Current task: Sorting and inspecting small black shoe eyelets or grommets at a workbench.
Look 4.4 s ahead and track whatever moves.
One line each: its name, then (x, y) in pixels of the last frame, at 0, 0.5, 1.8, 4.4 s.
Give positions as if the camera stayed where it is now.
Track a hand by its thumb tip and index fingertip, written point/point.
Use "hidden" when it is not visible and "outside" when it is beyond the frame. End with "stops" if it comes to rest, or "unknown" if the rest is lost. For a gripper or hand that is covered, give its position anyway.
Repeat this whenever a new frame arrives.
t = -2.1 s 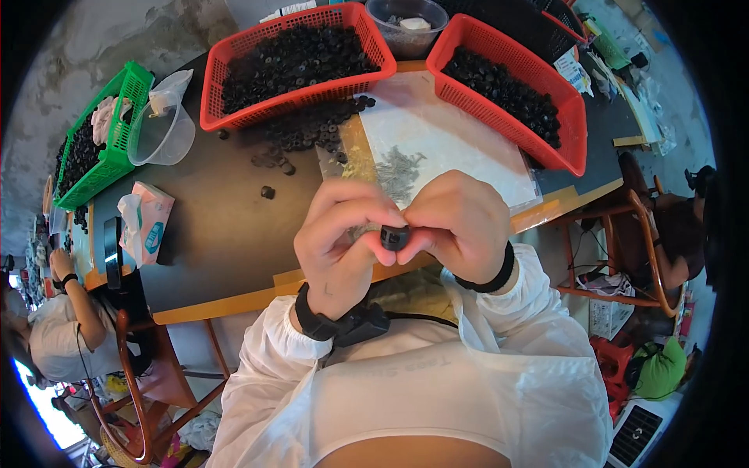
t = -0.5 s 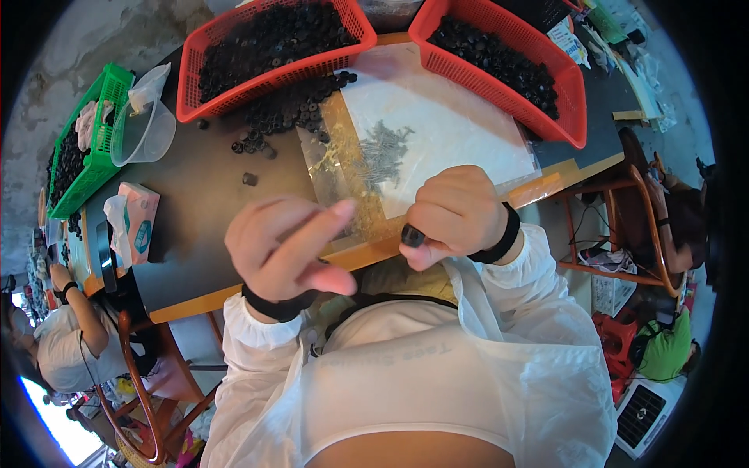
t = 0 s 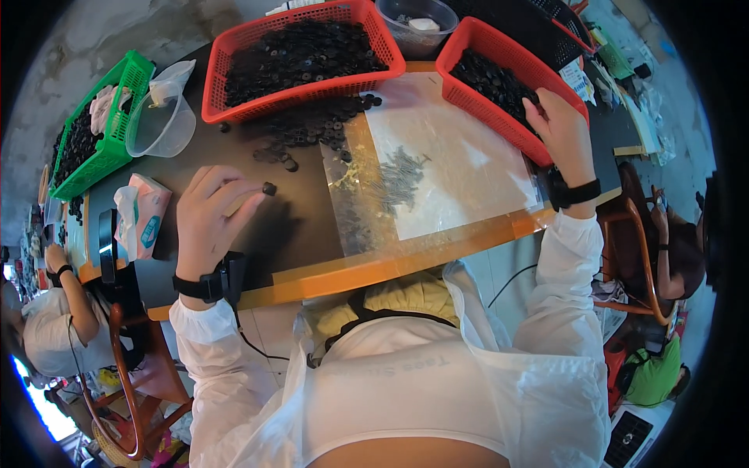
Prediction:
small black grommet: (269, 188) (345, 155) (343, 148) (340, 139)
left hand: (264, 202)/(254, 186) (331, 166)/(332, 154) (346, 161)/(337, 139) (340, 149)/(324, 105)
right hand: (527, 107)/(540, 108) (534, 84)/(538, 86) (371, 149)/(362, 138) unknown

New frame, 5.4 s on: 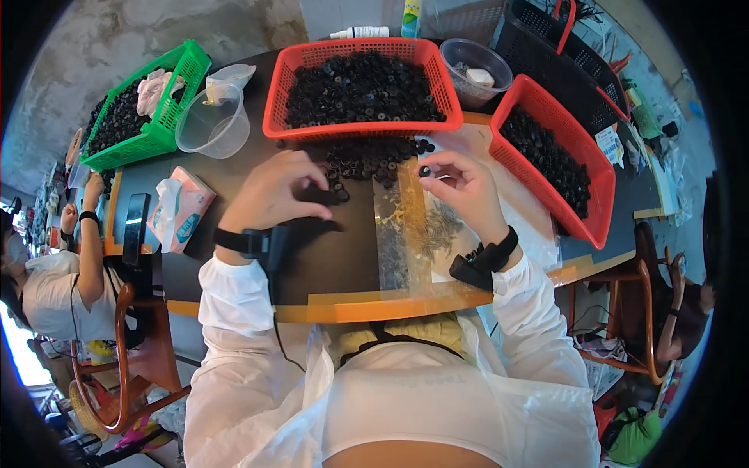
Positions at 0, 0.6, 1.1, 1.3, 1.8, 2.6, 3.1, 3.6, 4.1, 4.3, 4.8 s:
small black grommet: (425, 171) (415, 178) (412, 184) (408, 189) (408, 190) (404, 195) (403, 199) (403, 195) (403, 199) (403, 204) (402, 219)
small black grommet: hidden (334, 224) (352, 208) (361, 200) (383, 181) (392, 193) (396, 196) (396, 192) (398, 197) (399, 202) (400, 218)
left hand: (326, 211)/(320, 189) (330, 232)/(333, 206) (349, 210)/(343, 199) (374, 180)/(377, 202) (371, 170)/(396, 175) (390, 204)/(386, 179) (392, 207)/(392, 184) (393, 205)/(389, 184) (392, 207)/(392, 187) (392, 210)/(396, 190) (403, 233)/(407, 206)
right hand: (424, 184)/(419, 166) (418, 190)/(411, 174) (414, 194)/(413, 172) (409, 203)/(413, 187) (409, 201)/(411, 187) (407, 205)/(410, 191) (407, 208)/(413, 194) (411, 205)/(412, 190) (408, 203)/(403, 186) (406, 212)/(393, 194) (408, 223)/(395, 211)

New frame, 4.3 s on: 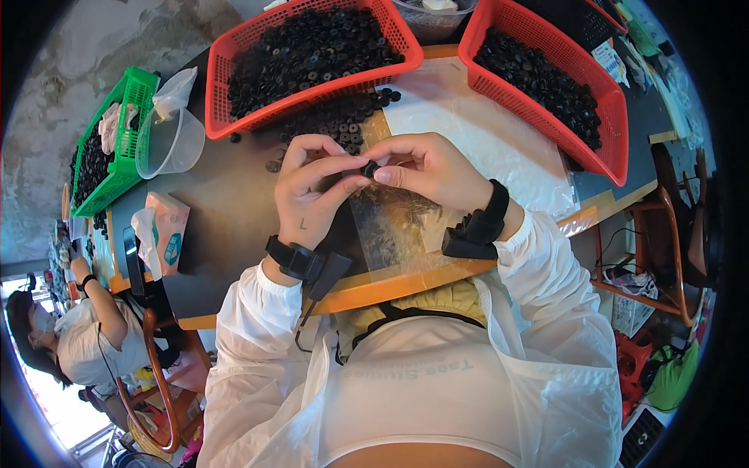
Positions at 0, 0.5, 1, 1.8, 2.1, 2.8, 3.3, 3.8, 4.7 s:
small black grommet: (372, 170) (375, 187) (422, 106) hidden hidden hidden hidden hidden hidden
small black grommet: (366, 170) (371, 188) (419, 107) hidden hidden hidden hidden hidden hidden
left hand: (362, 179)/(359, 157) (380, 202)/(375, 172) (351, 171)/(334, 139) (352, 158)/(344, 141) (353, 159)/(340, 147) (360, 173)/(360, 155) (362, 176)/(362, 157) (365, 178)/(363, 157) (360, 177)/(358, 161)
right hand: (377, 179)/(360, 161) (381, 191)/(364, 180) (425, 125)/(424, 101) (412, 156)/(402, 151) (417, 175)/(412, 165) (423, 171)/(419, 164) (420, 176)/(423, 166) (409, 164)/(410, 156) (660, 128)/(662, 113)

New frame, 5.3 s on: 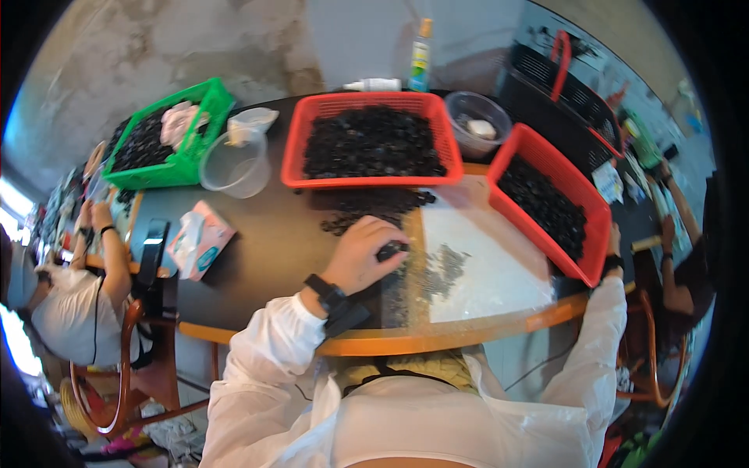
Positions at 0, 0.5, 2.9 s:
left hand: (402, 255)/(405, 241) (396, 256)/(400, 242) (482, 227)/(477, 213)
right hand: (599, 230)/(603, 220) (559, 207)/(564, 196) (581, 274)/(592, 259)

